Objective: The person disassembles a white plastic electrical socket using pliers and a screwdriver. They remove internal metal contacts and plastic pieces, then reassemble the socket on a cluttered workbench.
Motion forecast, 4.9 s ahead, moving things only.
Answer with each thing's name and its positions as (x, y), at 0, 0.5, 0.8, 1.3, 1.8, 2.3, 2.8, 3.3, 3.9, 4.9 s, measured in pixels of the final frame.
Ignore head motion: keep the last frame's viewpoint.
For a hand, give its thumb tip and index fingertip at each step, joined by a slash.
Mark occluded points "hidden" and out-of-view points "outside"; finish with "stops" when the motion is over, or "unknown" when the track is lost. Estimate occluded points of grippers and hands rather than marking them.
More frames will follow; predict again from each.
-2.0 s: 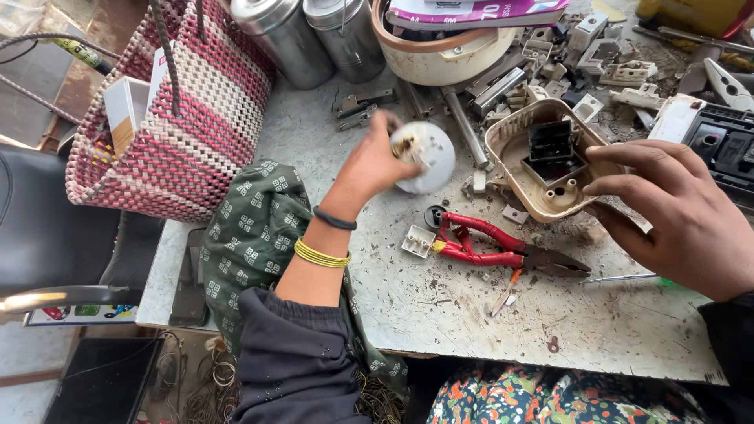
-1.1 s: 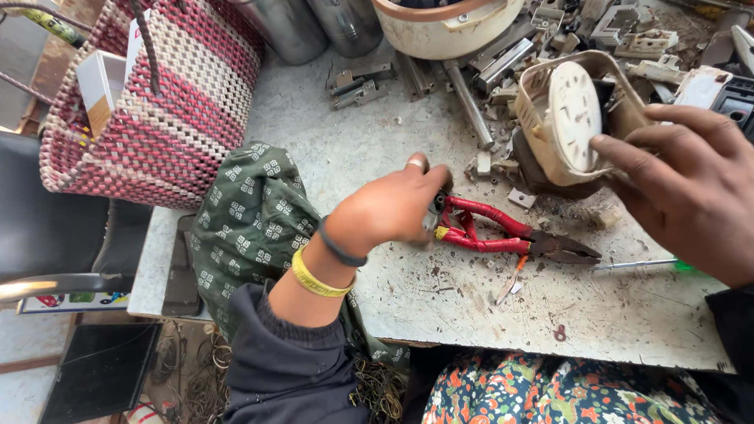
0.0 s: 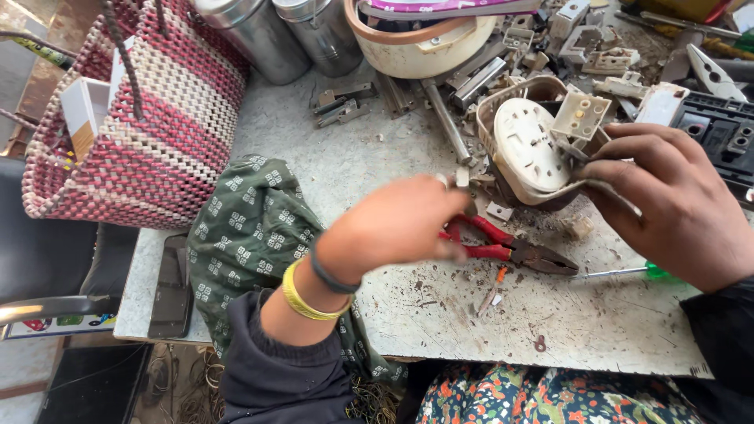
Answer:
round white socket plate: (530, 145) (609, 86) (594, 97) (553, 133) (553, 140) (541, 140) (546, 139) (527, 151) (477, 175) (514, 171)
beige vented plastic housing: (544, 141) (603, 84) (597, 92) (562, 128) (562, 132) (551, 134) (552, 132) (544, 151) (495, 173) (537, 165)
small square beige socket module: (580, 115) (675, 61) (662, 71) (608, 100) (605, 103) (592, 104) (593, 101) (581, 109) (504, 126) (539, 111)
small round black part: (573, 148) (651, 108) (641, 115) (598, 140) (593, 146) (580, 145) (587, 141) (555, 155) (522, 170) (578, 160)
red-handled pliers: (504, 246) (535, 250) (561, 266) stops
black box-shaped casing: (705, 127) (705, 127) (705, 127) (705, 127) (705, 127) (705, 127) (705, 127) (705, 127) (705, 127) (625, 166)
left hand: (464, 256)/(463, 210) (513, 265)/(496, 233) (476, 198)/(475, 186) (479, 188)/(475, 178) (473, 152)/(481, 134) (384, 36)/(380, 20) (466, 167)/(450, 145) (472, 142)/(461, 116) (452, 126)/(460, 149) (472, 119)/(494, 142)
right hand: (594, 197)/(587, 171) (648, 150)/(665, 135) (649, 160)/(659, 144) (621, 182)/(619, 159) (622, 185)/(616, 162) (611, 189)/(604, 162) (614, 181)/(608, 159) (601, 199)/(590, 170) (614, 221)/(634, 123) (648, 144)/(611, 138)

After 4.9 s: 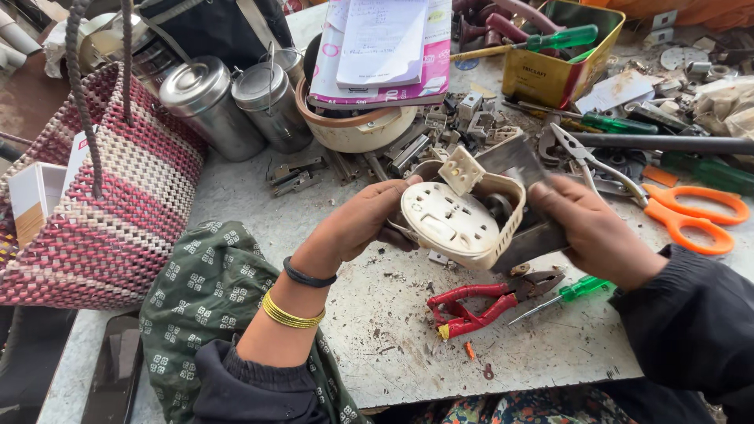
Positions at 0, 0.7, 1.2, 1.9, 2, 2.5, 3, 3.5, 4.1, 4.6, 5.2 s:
round white socket plate: (449, 218) (425, 213) (329, 224) (335, 214) (335, 215) (328, 212) stops
beige vented plastic housing: (465, 212) (440, 202) (342, 217) (344, 209) (343, 211) (334, 208) stops
small square beige socket module: (461, 171) (441, 167) (349, 194) (358, 190) (356, 190) (350, 189) stops
green-handled screwdriver: (563, 296) (563, 296) (563, 296) (563, 296) (563, 296) (563, 296) (563, 296) (563, 296) (563, 296) (581, 280) (542, 239)
black box-shaped casing: (524, 206) (451, 237) (343, 245) stops
white rectangular socket piece: (519, 150) (519, 150) (518, 154) (498, 176) (485, 195) (476, 212) (470, 218) (455, 207) (444, 190) (437, 196) (465, 203)
left hand: (411, 180)/(432, 198) (394, 170)/(411, 171) (306, 183)/(321, 189) (307, 189)/(315, 187) (303, 195)/(312, 190) (296, 145)/(290, 132) (462, 236)/(467, 201) (452, 227)/(456, 198) (447, 215)/(449, 178) (437, 218)/(446, 182) (443, 194)/(476, 178)
right hand: (543, 191)/(519, 189) (554, 185)/(506, 180) (526, 177)/(523, 141) (507, 200)/(505, 152) (495, 219)/(488, 171) (497, 227)/(491, 202) (486, 239)/(483, 197) (488, 251)/(469, 197) (560, 268)/(537, 245) (610, 282)/(589, 272) (545, 262)/(533, 235)

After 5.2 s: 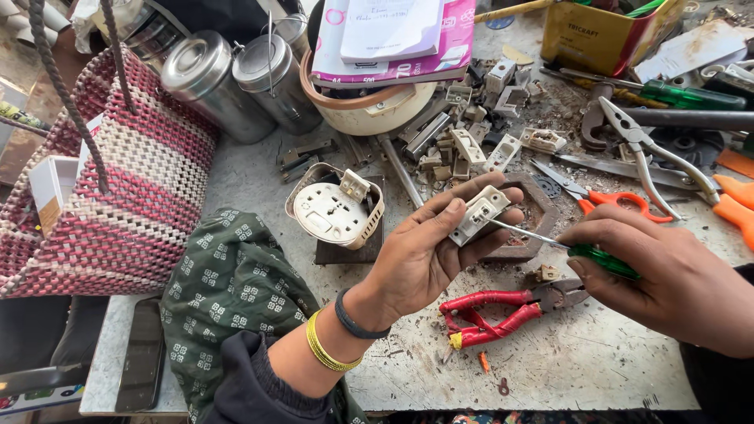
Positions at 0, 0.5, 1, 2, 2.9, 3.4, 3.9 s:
green-handled screwdriver: (575, 250) (577, 254) (556, 272) (581, 248) (654, 134) (594, 205) (597, 212)
white rectangular socket piece: (479, 214) (494, 237) (488, 257) (515, 232) (597, 114) (536, 154) (553, 146)
grey long-nose pliers: (637, 139) (637, 139) (637, 139) (637, 139) (561, 199) (525, 226) (484, 215)
left hand: (455, 198)/(496, 178) (501, 260)/(530, 208) (533, 287)/(522, 254) (458, 218)/(472, 166) (486, 251)/(484, 205) (513, 261)/(512, 215) (486, 231)/(509, 210)
right hand: (577, 274)/(565, 240) (581, 285)/(563, 241) (562, 295)/(545, 259) (592, 263)/(574, 242) (632, 149)/(659, 125) (551, 219)/(564, 192) (568, 224)/(564, 198)

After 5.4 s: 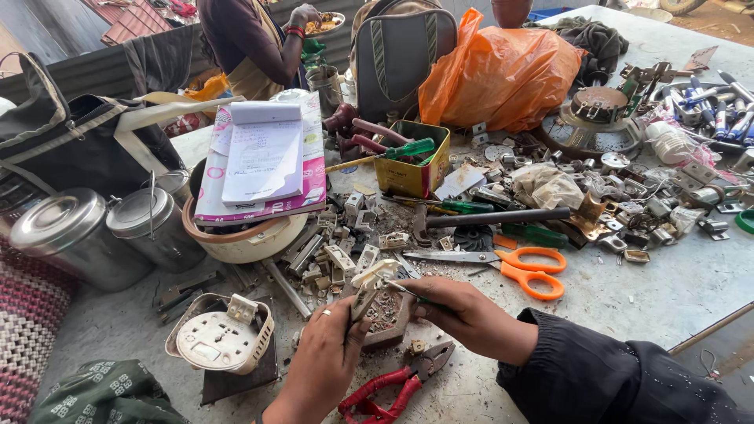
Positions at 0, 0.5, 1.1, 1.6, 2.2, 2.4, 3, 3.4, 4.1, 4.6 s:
green-handled screwdriver: (422, 300) (425, 298) (431, 309) (441, 289) (438, 283) (439, 283) (440, 288) (438, 286) (452, 288) (444, 285)
white rectangular socket piece: (376, 277) (381, 278) (386, 280) (391, 271) (393, 266) (395, 263) (392, 266) (391, 266) (403, 277) (395, 274)
grey long-nose pliers: (359, 306) (357, 307) (369, 328) (364, 314) (350, 297) (339, 282) (329, 290) (334, 298) (355, 294) (351, 304)
left hand: (363, 320)/(353, 298) (360, 323)/(355, 295) (406, 350)/(379, 353) (371, 333)/(362, 313) (358, 315)/(358, 299) (342, 301)/(347, 284) (343, 302)/(354, 289) (352, 306)/(363, 290) (358, 309)/(359, 276) (350, 322)/(354, 293)
right hand: (420, 313)/(399, 283) (432, 316)/(406, 277) (429, 327)/(415, 297) (439, 306)/(422, 273) (436, 301)/(420, 267) (436, 299)/(421, 266) (435, 305)/(419, 270) (435, 304)/(418, 270) (450, 304)/(429, 270) (446, 304)/(426, 267)

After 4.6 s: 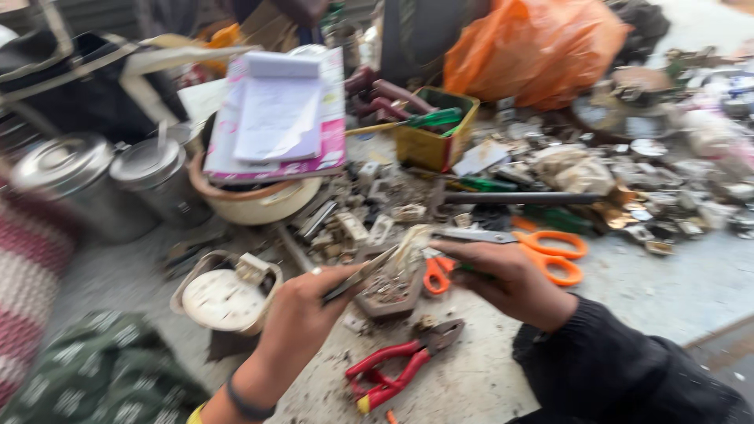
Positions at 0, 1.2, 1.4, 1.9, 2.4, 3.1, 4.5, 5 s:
white rectangular socket piece: (408, 249) (409, 268) (408, 270) (406, 273) (407, 272) (407, 271) (410, 257) (407, 256)
grey long-nose pliers: (359, 276) (377, 295) (377, 299) (376, 303) (376, 301) (377, 301) (388, 288) (387, 288)
left hand: (357, 293)/(363, 265) (378, 318)/(376, 288) (390, 337)/(383, 314) (397, 344)/(387, 321) (394, 345)/(381, 325) (395, 345)/(379, 329) (415, 324)/(394, 323) (418, 322)/(403, 321)

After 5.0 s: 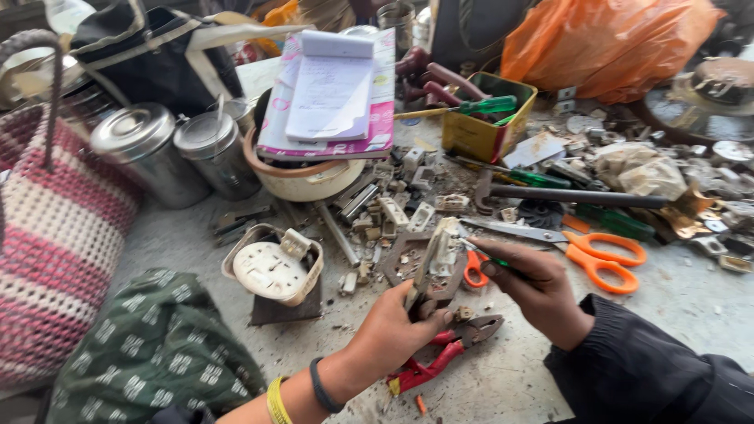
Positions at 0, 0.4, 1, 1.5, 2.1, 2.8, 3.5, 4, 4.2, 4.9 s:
green-handled screwdriver: (495, 259) (484, 260) (474, 262) (477, 253) (477, 250) (488, 258) (470, 267) (480, 278) (478, 244) (492, 232)
white rectangular socket piece: (445, 247) (438, 246) (428, 236) (431, 227) (426, 226) (446, 249) (445, 228) (440, 231) (429, 226) (458, 190)
grey long-nose pliers: (422, 278) (414, 280) (411, 269) (412, 257) (403, 257) (411, 275) (415, 254) (395, 245) (395, 256) (395, 252)
left hand: (451, 316)/(435, 312) (446, 315)/(429, 310) (439, 298)/(422, 300) (441, 286)/(429, 285) (434, 291)/(411, 292) (434, 319)/(409, 313) (424, 269)/(412, 272) (393, 263)/(383, 248) (408, 283)/(393, 268) (400, 268)/(405, 252)
right hand: (488, 272)/(477, 242) (477, 272)/(468, 243) (466, 275)/(461, 243) (468, 265)/(460, 231) (466, 263)/(459, 224) (485, 268)/(477, 258) (480, 261)/(459, 276) (489, 256)/(475, 281) (474, 245)/(470, 258) (467, 250)/(473, 233)

